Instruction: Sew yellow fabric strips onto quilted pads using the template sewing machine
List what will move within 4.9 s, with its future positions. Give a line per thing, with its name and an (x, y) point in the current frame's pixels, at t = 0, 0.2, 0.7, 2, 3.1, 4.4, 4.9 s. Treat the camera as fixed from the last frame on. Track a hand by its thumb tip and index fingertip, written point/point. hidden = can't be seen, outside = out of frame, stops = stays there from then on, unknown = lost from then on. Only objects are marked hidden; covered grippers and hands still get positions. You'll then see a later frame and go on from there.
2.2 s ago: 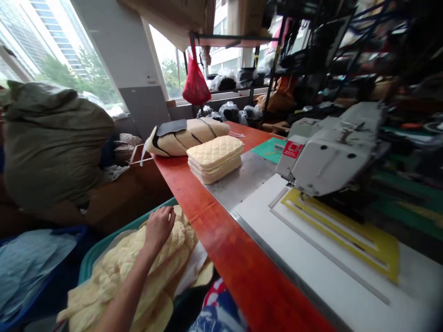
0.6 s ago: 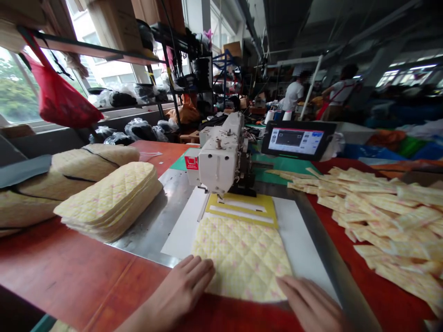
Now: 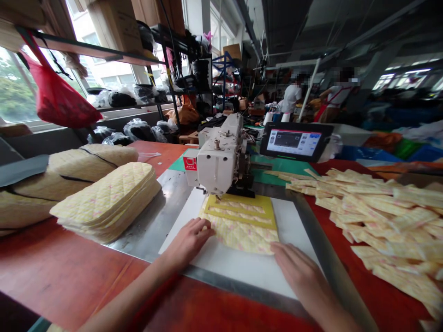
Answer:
yellow quilted pad: (240, 228) (241, 218) (239, 217) (235, 215) stops
yellow fabric strip: hidden hidden hidden hidden (317, 193) (270, 304) (273, 302)
left hand: (209, 234)/(216, 236) (211, 223)/(220, 224) (211, 224)/(214, 225) (211, 249)/(214, 248) (230, 237)/(233, 239) (256, 245)/(253, 247) (258, 249)/(253, 248)
right hand: (282, 255)/(268, 248) (278, 239)/(266, 234) (274, 241)/(265, 234) (334, 206)/(327, 201) (323, 173)/(327, 169) (261, 246)/(263, 251) (259, 244)/(257, 247)

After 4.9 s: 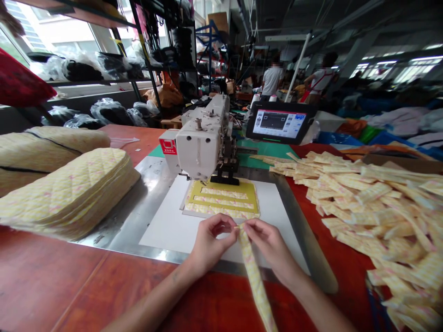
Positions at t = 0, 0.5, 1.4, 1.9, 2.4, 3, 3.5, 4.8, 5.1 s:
yellow fabric strip: (254, 277) (250, 197) (231, 193) (234, 193) (235, 192) (231, 191) (235, 193) (181, 188) (180, 188)
left hand: (241, 230)/(236, 230) (221, 219)/(222, 221) (199, 197)/(206, 193) (202, 199)/(208, 194) (205, 201)/(207, 201) (197, 198)/(200, 198) (203, 202)/(205, 201) (195, 196)/(197, 196) (193, 194)/(193, 197)
right hand: (243, 225)/(240, 229) (220, 194)/(217, 198) (206, 195)/(201, 197) (213, 195)/(205, 194) (219, 197)/(209, 192) (216, 195)/(207, 191) (223, 196)/(216, 193) (194, 197)/(200, 195) (194, 197)/(198, 195)

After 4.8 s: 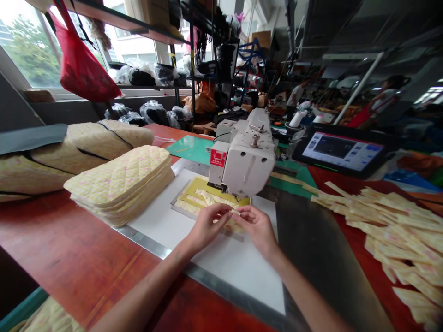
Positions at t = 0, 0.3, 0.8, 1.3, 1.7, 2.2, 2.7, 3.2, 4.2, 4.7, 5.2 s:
left hand: (233, 214)/(234, 214) (233, 212)/(230, 214) (235, 214)/(230, 215) (235, 215)/(228, 211) (233, 216)/(229, 213) (236, 215)/(231, 217) (245, 233)/(245, 234) (236, 214)/(235, 212) (235, 212)/(240, 211) (231, 209)/(238, 211) (230, 207)/(240, 209)
right hand: (232, 215)/(236, 212) (233, 215)/(234, 213) (236, 217)/(234, 217) (235, 216)/(233, 216) (235, 216)/(231, 216) (236, 217)/(233, 218) (264, 210)/(256, 210) (257, 215)/(252, 219) (254, 217)/(249, 218) (247, 217)/(239, 207) (242, 218)/(236, 213)

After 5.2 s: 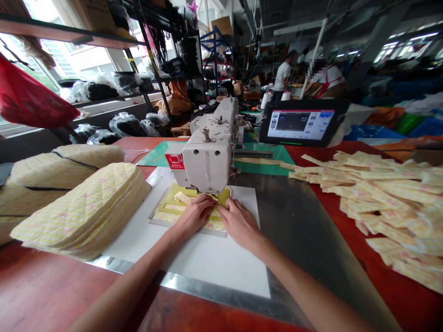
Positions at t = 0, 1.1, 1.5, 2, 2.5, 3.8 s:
left hand: (209, 206)/(218, 205) (211, 209)/(220, 203) (208, 210)/(218, 204) (216, 211)/(217, 202) (212, 203)/(216, 206) (216, 208)/(213, 207)
right hand: (222, 213)/(217, 210) (222, 213)/(217, 211) (223, 212)/(216, 209) (227, 208)/(219, 205) (229, 205)/(222, 202) (216, 208)/(217, 207)

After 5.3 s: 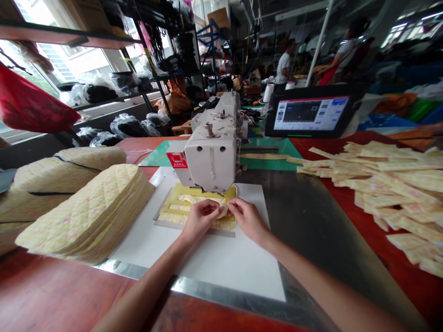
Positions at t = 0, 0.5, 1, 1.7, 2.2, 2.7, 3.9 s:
left hand: (225, 208)/(221, 210) (228, 218)/(231, 218) (222, 211)/(225, 209) (225, 212)/(227, 207) (220, 210)/(226, 208) (216, 211)/(226, 208) (213, 209)/(227, 203)
right hand: (227, 204)/(226, 209) (238, 193)/(230, 200) (252, 185)/(236, 196) (250, 186)/(235, 197) (241, 191)/(232, 201) (231, 210)/(220, 207) (232, 212)/(224, 210)

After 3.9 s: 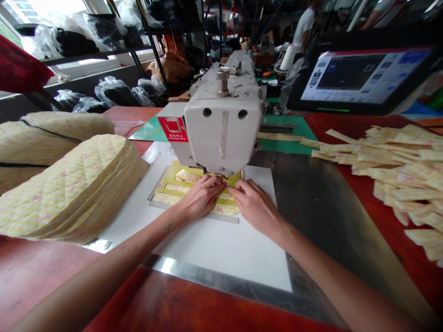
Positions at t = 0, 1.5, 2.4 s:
left hand: (215, 192)/(231, 185) (215, 194)/(221, 183) (220, 202)/(226, 191)

